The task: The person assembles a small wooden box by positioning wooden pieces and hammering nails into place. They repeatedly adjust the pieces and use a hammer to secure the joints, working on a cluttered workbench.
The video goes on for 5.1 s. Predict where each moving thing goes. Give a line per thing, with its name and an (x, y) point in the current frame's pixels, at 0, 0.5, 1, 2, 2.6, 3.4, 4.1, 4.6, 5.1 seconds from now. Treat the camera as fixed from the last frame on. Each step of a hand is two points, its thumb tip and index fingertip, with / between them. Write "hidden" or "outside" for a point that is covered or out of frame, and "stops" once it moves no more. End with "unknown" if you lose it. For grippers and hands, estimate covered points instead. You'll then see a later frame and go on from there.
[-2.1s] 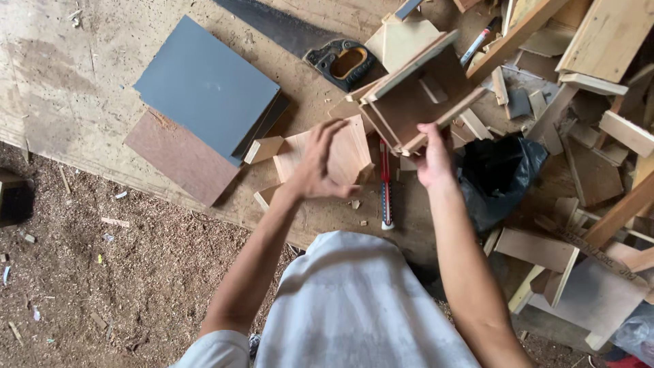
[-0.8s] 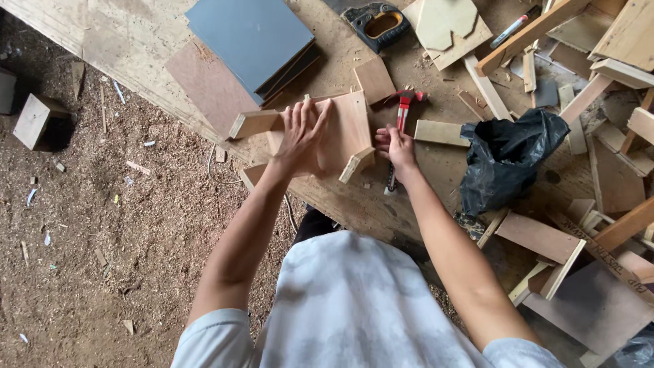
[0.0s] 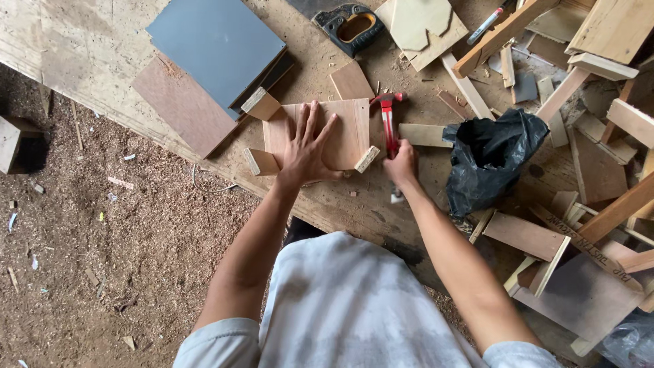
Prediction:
gray-faced plywood panel with wooden legs: (317, 138) (313, 141) (315, 144) (321, 146) (327, 144) (332, 149) (321, 133) (290, 56) (295, 76)
red claw hammer: (390, 138) (396, 134) (422, 125) (394, 155) (407, 135) (401, 158) (435, 152) (417, 118) (386, 90)
left hand: (344, 182)/(333, 118) (338, 150)/(334, 120) (340, 152)/(336, 122) (342, 155)/(339, 123) (343, 155)/(341, 124) (348, 157)/(345, 128) (326, 158)/(335, 133) (275, 34)/(254, 54) (291, 53)/(271, 66)
right hand: (386, 158)/(392, 149) (406, 152)/(414, 160) (417, 154)/(425, 161) (404, 166)/(411, 171) (411, 162)/(415, 170) (407, 176)/(415, 180) (428, 170)/(425, 187) (425, 144)/(434, 148) (395, 110)/(408, 120)

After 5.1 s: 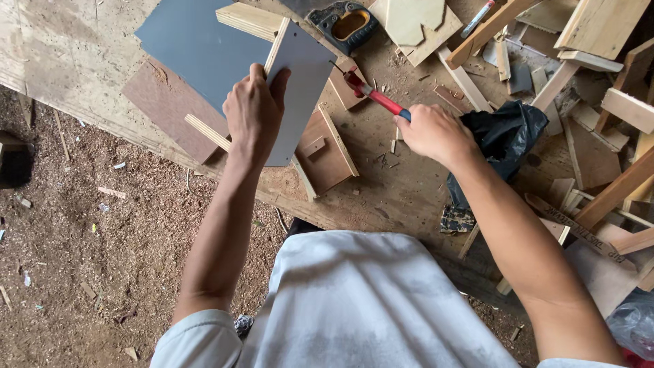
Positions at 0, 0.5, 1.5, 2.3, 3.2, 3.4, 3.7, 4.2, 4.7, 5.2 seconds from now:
gray-faced plywood panel with wooden legs: (291, 92) (291, 98) (291, 118) (300, 118) (291, 115) (290, 108) (275, 102) (269, 113) (272, 115) (275, 119)
red claw hammer: (388, 104) (372, 95) (375, 139) (379, 149) (375, 128) (373, 122) (374, 124) (367, 146) (371, 146) (383, 132)
left hand: (286, 69)/(265, 84) (287, 75)/(267, 87) (292, 69)/(274, 108) (303, 62)/(282, 94) (340, 73)/(329, 60) (345, 70)/(325, 73) (325, 61)/(308, 71) (324, 79)/(306, 88) stops
right hand: (396, 120)/(410, 128) (388, 108)/(405, 122) (394, 168)/(399, 167) (389, 168)/(391, 164) (383, 133)/(385, 136) (377, 133)/(385, 138) (376, 142)/(383, 141) (365, 164)/(374, 160) (374, 159)/(379, 156) (393, 137)/(396, 139)

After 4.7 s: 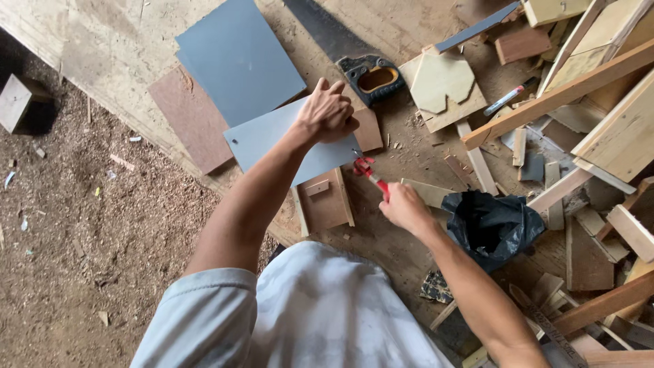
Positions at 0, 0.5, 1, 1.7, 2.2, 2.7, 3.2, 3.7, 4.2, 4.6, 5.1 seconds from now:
gray-faced plywood panel with wooden legs: (292, 140) (294, 144) (293, 148) (303, 159) (306, 155) (307, 150) (305, 153) (305, 145) (289, 171) (299, 168) (290, 175)
red claw hammer: (382, 187) (398, 176) (366, 213) (389, 169) (394, 162) (392, 155) (405, 159) (416, 172) (414, 148) (397, 142) (280, 92)
left hand: (354, 121)/(334, 123) (355, 118)/(332, 124) (357, 121)/(332, 125) (341, 102)/(322, 113) (343, 93)/(319, 107) (339, 91)/(316, 105) (341, 92)/(320, 105) (314, 70)/(303, 86) (290, 127)/(269, 133) (249, 135)/(254, 154) (262, 164)/(258, 158)
right hand: (383, 201)/(388, 199) (407, 183)/(409, 185) (355, 219)/(366, 219) (395, 186)/(404, 186) (397, 174)/(403, 174) (397, 168)/(399, 173) (405, 175)/(415, 166) (423, 210)/(422, 179) (427, 139)/(433, 141) (423, 88)/(437, 110) outside/(276, 8)

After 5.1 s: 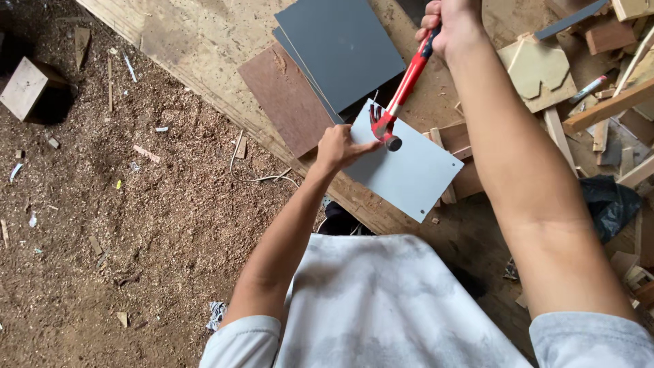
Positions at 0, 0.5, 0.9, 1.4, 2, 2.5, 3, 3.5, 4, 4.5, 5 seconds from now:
gray-faced plywood panel with wooden legs: (401, 160) (391, 149) (391, 138) (390, 148) (395, 162) (390, 172) (386, 183) (392, 183) (400, 172) (390, 151) (397, 178)
red claw hammer: (410, 80) (415, 63) (411, 69) (390, 74) (362, 125) (388, 125) (371, 175) (394, 199) (397, 182) (516, 132) (486, 158)
left hand: (380, 147)/(359, 143) (375, 143)/(348, 145) (373, 139)/(351, 136) (372, 139)/(347, 139) (365, 145)/(347, 146) (359, 130)/(352, 141) (346, 113)/(348, 134) (343, 118)/(344, 131) (348, 112)/(348, 125) (346, 84)/(342, 107) (357, 115)/(353, 142)
right hand: outside/(443, 1) outside/(430, 4) (402, 7)/(413, 14) outside/(402, 10) (363, 92)/(369, 113) (402, 82)/(418, 108) (393, 186)/(395, 190) (417, 232)/(417, 222) (389, 277)/(396, 258) (565, 175)/(544, 166) (527, 176)/(522, 183)

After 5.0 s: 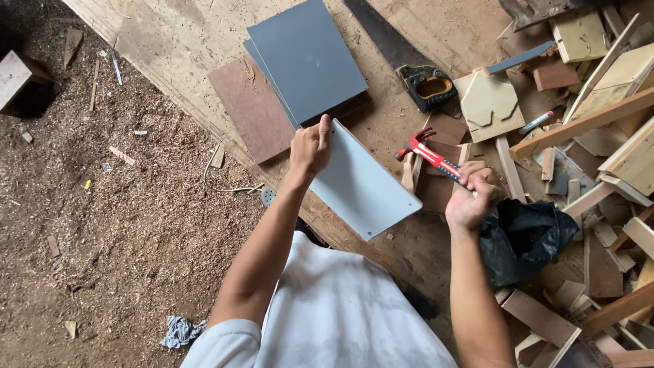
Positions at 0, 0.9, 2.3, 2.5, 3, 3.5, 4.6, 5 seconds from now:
gray-faced plywood panel with wooden legs: (358, 179) (319, 172) (372, 169) (375, 163) (359, 147) (362, 135) (360, 117) (364, 114)
red claw hammer: (439, 164) (407, 199) (407, 201) (402, 206) (390, 207) (380, 205) (378, 210) (433, 190)
left hand: (324, 118)/(321, 145) (318, 168)/(296, 147) (347, 150)/(340, 163) (355, 185)/(349, 181) (347, 175)/(341, 177) (324, 155)/(335, 169) (293, 119)/(307, 130) (304, 101)/(315, 118)
right hand: (474, 180)/(471, 188) (400, 227)/(402, 218) (386, 225)/(390, 218) (384, 229)/(388, 224) (382, 232)/(387, 234) (372, 231)/(374, 233) (381, 233)/(383, 239) (422, 225)/(421, 223)

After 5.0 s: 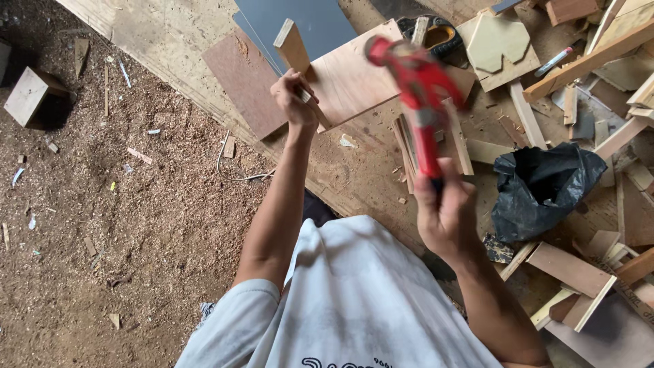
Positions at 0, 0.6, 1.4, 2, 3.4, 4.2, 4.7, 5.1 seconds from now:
gray-faced plywood panel with wooden legs: (353, 76) (377, 80) (379, 80) (371, 70) (388, 58) (406, 101) (410, 111) (413, 109)
red claw hammer: (425, 138) (447, 127) (493, 192) (447, 174) (410, 166) (465, 171) (444, 143) (484, 133)
left hand: (289, 72)/(302, 88) (315, 81)/(319, 95) (316, 84)/(320, 99) (301, 74)/(312, 93) (316, 71)/(325, 81) (363, 114)/(365, 126) (354, 108)/(352, 100) (397, 145)/(381, 125)
right hand: (416, 176)/(418, 176) (430, 175)/(429, 174) (437, 213)/(433, 209) (427, 207)/(425, 207) (392, 178)/(396, 187) (430, 179)/(429, 184) (393, 167)/(402, 161) (423, 161)/(431, 152)

